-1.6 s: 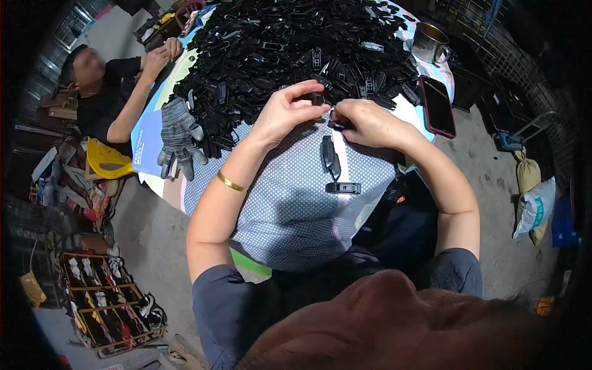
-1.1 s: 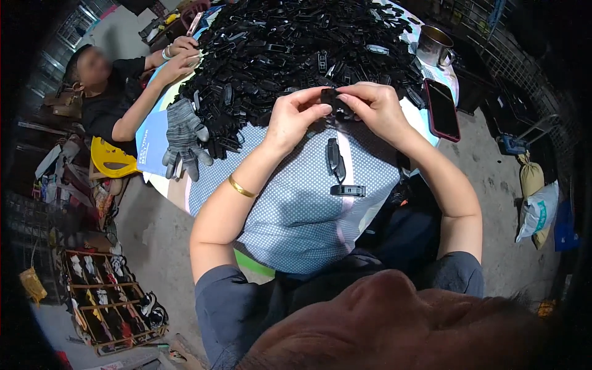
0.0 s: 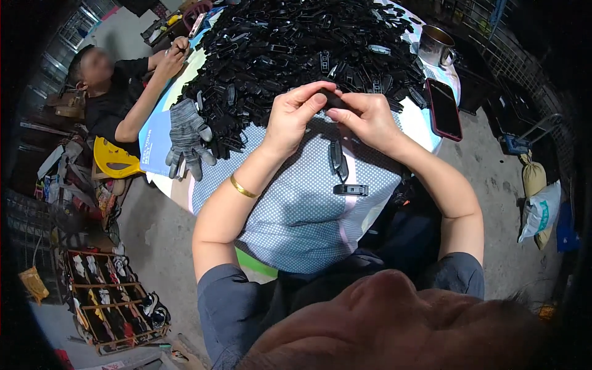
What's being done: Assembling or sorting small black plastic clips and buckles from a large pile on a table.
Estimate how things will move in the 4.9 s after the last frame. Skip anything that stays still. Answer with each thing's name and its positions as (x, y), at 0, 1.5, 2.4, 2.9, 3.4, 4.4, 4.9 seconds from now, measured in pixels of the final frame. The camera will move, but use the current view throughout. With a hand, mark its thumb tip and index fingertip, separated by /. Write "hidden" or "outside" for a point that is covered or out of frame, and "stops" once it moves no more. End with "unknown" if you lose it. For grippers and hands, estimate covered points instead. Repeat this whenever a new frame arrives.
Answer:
black plastic clip: (332, 100) (333, 148) stops
black plastic clip: hidden (328, 91) (334, 95) (328, 91) (324, 172) stops
black plastic clip: hidden hidden hidden hidden hidden (306, 90) (317, 83)
left hand: (323, 96)/(332, 86) (324, 96)/(325, 81) (319, 90)/(324, 79) (319, 91)/(324, 82) (328, 111)/(325, 97) (312, 89)/(314, 87) (322, 98)/(325, 85)
right hand: (330, 113)/(332, 106) (341, 98)/(337, 82) (329, 110)/(334, 90) (339, 101)/(333, 84) (367, 111)/(367, 103) (308, 36)/(314, 30) (335, 89)/(330, 69)

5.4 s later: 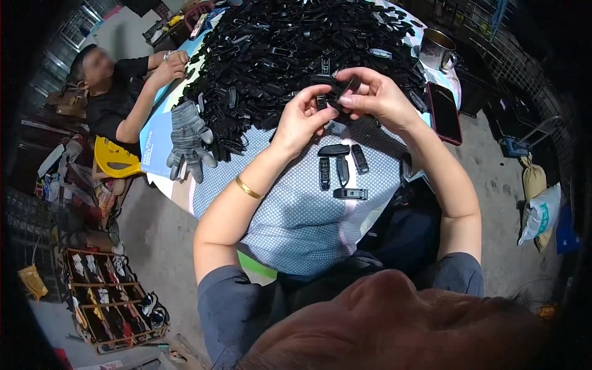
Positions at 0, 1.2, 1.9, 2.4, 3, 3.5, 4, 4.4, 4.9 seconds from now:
black plastic clip: (322, 104) (326, 100) (319, 128) (314, 149) stops
black plastic clip: hidden hidden hidden (331, 110) (329, 98) (336, 102) (322, 121) hidden hidden
left hand: (334, 113)/(329, 91) (316, 94)/(325, 85) (337, 129)/(334, 120) (337, 118)/(332, 103) (325, 109)/(324, 91) (323, 96)/(331, 84) (327, 104)/(329, 97) (343, 125)/(344, 112) (351, 117)/(352, 103)
right hand: (342, 103)/(333, 79) (326, 114)/(328, 110) (375, 109)/(383, 103) (354, 88)/(349, 73) (340, 109)/(338, 96) (329, 119)/(330, 114) (346, 107)/(344, 98) (347, 63)/(336, 58) (368, 76)/(363, 61)

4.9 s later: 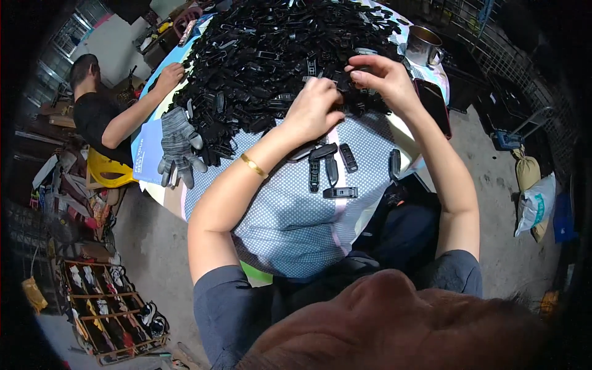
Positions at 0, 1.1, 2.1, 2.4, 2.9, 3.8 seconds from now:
black plastic clip: hidden (326, 95) (354, 147) stops
left hand: (338, 117)/(339, 103) (318, 92)/(326, 82) (330, 126)/(330, 113) (332, 125)/(332, 113) (324, 107)/(317, 97) (323, 101)/(322, 87)
right hand: (353, 75)/(348, 61) (324, 111)/(331, 103) (331, 35)/(332, 28) (303, 33)/(314, 24) (312, 52)/(306, 36) (336, 90)/(328, 87)

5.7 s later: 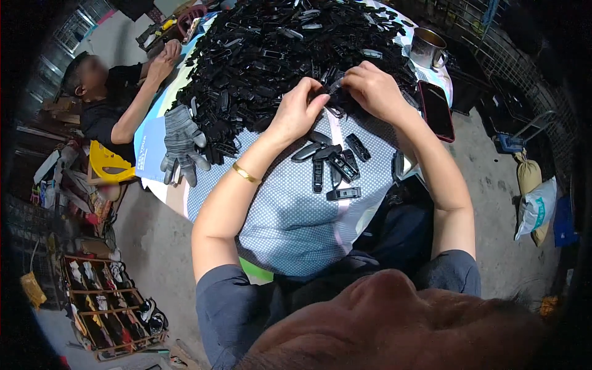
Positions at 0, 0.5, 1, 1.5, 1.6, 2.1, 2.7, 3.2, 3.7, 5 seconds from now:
black plastic clip: (321, 92) (324, 87) (324, 86) (327, 90) (329, 92) (322, 112) (315, 132) stops
black plastic clip: hidden hidden hidden hidden hidden hidden hidden (297, 94) (319, 95) (327, 96)
left hand: (326, 101)/(319, 92) (322, 95)/(323, 82) (319, 93)/(321, 80) (319, 88)/(325, 76) (320, 90)/(327, 78) (317, 107)/(315, 98) (318, 101)/(319, 95) (297, 75)/(301, 75) (316, 83)/(321, 78) (317, 88)/(324, 79)
right hand: (355, 89)/(345, 81) (337, 88)/(329, 69) (336, 95)/(331, 78) (326, 103)/(330, 93) (324, 108)/(328, 103) (335, 112)/(338, 100) (342, 109)/(332, 99) (337, 116)/(335, 108) (339, 77)/(340, 61) (324, 112)/(332, 106)

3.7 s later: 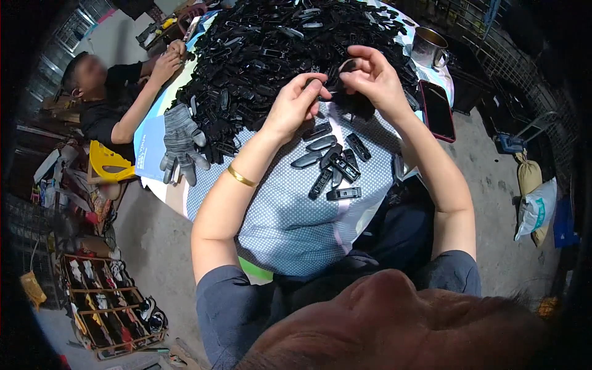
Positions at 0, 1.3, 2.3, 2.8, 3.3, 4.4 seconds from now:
black plastic clip: (320, 94) (328, 95) (316, 131) (316, 131) (316, 131) hidden
black plastic clip: hidden hidden (330, 89) (332, 81) (331, 84) (322, 139)
left hand: (318, 82)/(323, 77) (318, 87)/(326, 78) (332, 99)/(329, 86) (321, 85)/(321, 71) (322, 85)/(323, 72) (335, 129)/(327, 122)
right hand: (341, 76)/(341, 60) (326, 111)/(333, 105) (342, 62)/(339, 40) (338, 93)/(345, 82) (335, 96)/(347, 87) (343, 107)/(338, 95)

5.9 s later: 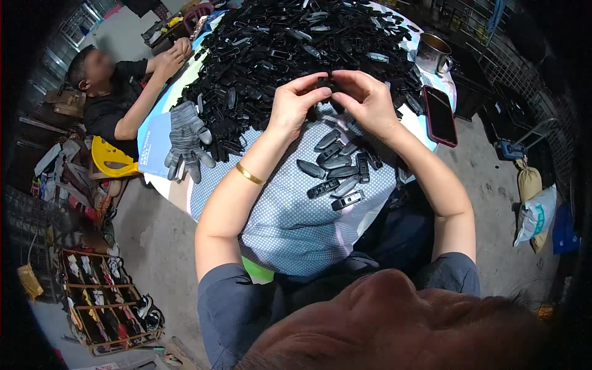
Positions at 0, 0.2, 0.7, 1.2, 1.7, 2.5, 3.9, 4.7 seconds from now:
black plastic clip: (327, 84) (329, 85) (334, 90) (308, 156) stops
black plastic clip: hidden hidden hidden hidden hidden (312, 92) hidden (315, 162)
left hand: (328, 92)/(324, 76) (328, 92)/(325, 76) (322, 82)/(331, 74) (321, 141)/(318, 135) (313, 108)/(316, 100) (305, 95)/(304, 83) (318, 125)/(321, 115) (285, 83)/(296, 80)
right hand: (336, 93)/(333, 77) (335, 96)/(332, 79) (328, 104)/(330, 96) (339, 90)/(334, 80) (297, 37)/(298, 27) (323, 93)/(314, 79) (335, 85)/(326, 77) (323, 51)/(322, 46)

